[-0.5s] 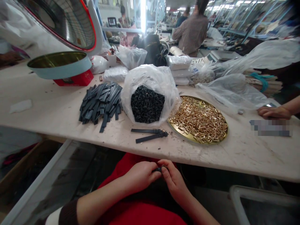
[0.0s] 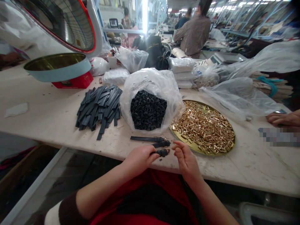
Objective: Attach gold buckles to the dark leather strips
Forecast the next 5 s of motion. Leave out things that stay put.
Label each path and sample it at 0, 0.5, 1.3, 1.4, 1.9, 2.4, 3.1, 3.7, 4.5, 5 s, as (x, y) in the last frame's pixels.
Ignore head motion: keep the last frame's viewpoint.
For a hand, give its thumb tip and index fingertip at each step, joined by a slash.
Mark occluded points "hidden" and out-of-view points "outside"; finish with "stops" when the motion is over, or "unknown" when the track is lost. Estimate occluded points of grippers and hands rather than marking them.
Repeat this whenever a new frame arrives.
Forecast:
dark leather strip with gold buckle: (155, 153) (154, 149) (154, 151) (153, 151) (152, 150) (150, 149) (145, 150) stops
dark leather strip with gold buckle: (156, 146) (156, 142) (154, 146) (153, 146) (152, 146) (150, 146) stops
plain dark leather strip: hidden hidden hidden hidden hidden hidden (97, 123) (122, 155) (131, 173) (129, 166)
left hand: (158, 155)/(155, 159) (157, 142)/(155, 144) (148, 153)/(154, 148) (147, 153)/(153, 148) (147, 154)/(151, 148) (143, 151)/(147, 146) (105, 128)/(102, 124) (141, 164)/(142, 159) (140, 155)/(145, 153) (135, 148)/(141, 147)
right hand: (174, 150)/(171, 144) (163, 149)/(163, 148) (163, 148)/(159, 144) (163, 148)/(161, 142) (164, 144)/(163, 140) (153, 153)/(158, 139) (153, 155)/(158, 140) (151, 168)/(150, 166) (153, 126)/(153, 125) (148, 119)/(149, 122)

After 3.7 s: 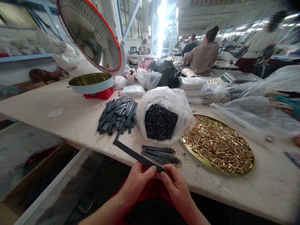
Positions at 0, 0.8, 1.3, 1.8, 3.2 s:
plain dark leather strip: (139, 157) (145, 176) (143, 169) (145, 170) (149, 176)
small black leather loop: hidden hidden (161, 129) (158, 150) (165, 160)
left hand: (157, 167)/(156, 164) (153, 160)/(157, 160) (149, 154)/(153, 153) (151, 156)/(156, 159) (157, 164)/(162, 167)
right hand: (164, 173)/(163, 172) (166, 135)/(165, 135) (161, 129)/(162, 132) (158, 150)/(160, 151) (168, 159)/(167, 160)

